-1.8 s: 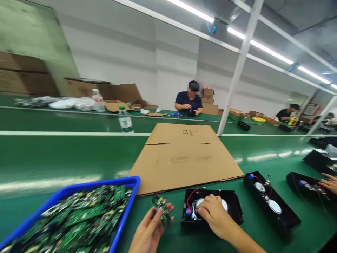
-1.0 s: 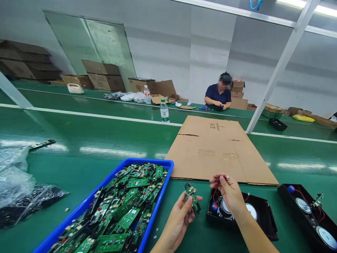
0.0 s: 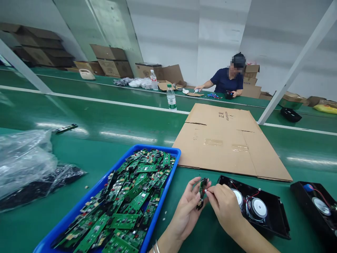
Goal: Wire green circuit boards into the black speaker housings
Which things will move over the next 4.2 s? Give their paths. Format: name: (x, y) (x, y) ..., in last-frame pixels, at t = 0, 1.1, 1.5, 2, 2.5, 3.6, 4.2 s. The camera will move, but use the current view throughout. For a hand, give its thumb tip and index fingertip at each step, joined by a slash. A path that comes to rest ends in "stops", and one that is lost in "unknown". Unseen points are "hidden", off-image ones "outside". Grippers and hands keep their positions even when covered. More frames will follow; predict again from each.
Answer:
green circuit board: (202, 193) (204, 191) (206, 189) (230, 222) (236, 208) (242, 204) (240, 209)
left hand: (200, 190)/(200, 179) (202, 197)/(201, 179) (204, 196)/(204, 180) (239, 234)/(234, 213) (246, 213)/(238, 198) (241, 208)/(247, 195) (239, 209)/(251, 205)
right hand: (209, 192)/(206, 199) (211, 195)/(207, 204) (210, 194)/(206, 201) (260, 190)/(256, 195) (249, 199)/(246, 181) (250, 205)/(246, 214) (249, 204)/(242, 200)

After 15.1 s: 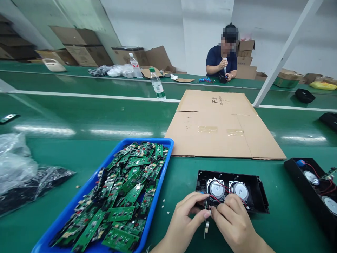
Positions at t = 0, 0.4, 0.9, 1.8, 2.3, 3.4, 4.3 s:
green circuit board: (206, 216) (208, 215) (209, 218) (209, 203) (211, 202) (214, 204) (215, 193)
left hand: (210, 209)/(212, 199) (211, 219)/(210, 199) (213, 225)/(209, 205) (209, 209)/(206, 192) (209, 207)/(209, 191) (210, 208)/(218, 198) (216, 198)/(212, 186)
right hand: (215, 213)/(210, 214) (218, 208)/(213, 213) (217, 211)/(213, 218) (227, 199)/(219, 202) (223, 199)/(218, 207) (221, 198)/(217, 198) (224, 196)/(221, 199)

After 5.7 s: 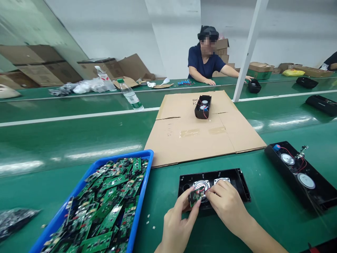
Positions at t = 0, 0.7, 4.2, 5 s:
black speaker housing: (203, 107) (203, 107) (194, 136) (214, 174)
left hand: (197, 200)/(195, 189) (194, 206)/(201, 199) unknown
right hand: (209, 193)/(206, 200) (207, 194)/(200, 187) (205, 126)/(197, 127) (220, 180)/(224, 180)

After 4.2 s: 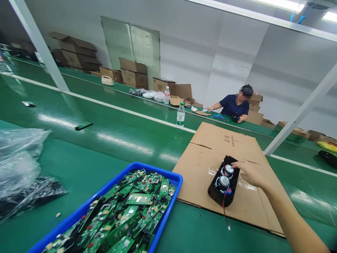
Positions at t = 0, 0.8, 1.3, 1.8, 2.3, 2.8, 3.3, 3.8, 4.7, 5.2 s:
black speaker housing: (224, 181) outside outside outside outside outside outside outside outside outside
green circuit board: hidden hidden hidden (195, 231) outside outside outside outside outside hidden
right hand: (239, 175)/(229, 172) outside outside (226, 239)/(215, 229) outside (228, 243)/(222, 237) outside outside (265, 239)/(262, 233) outside/(234, 245)

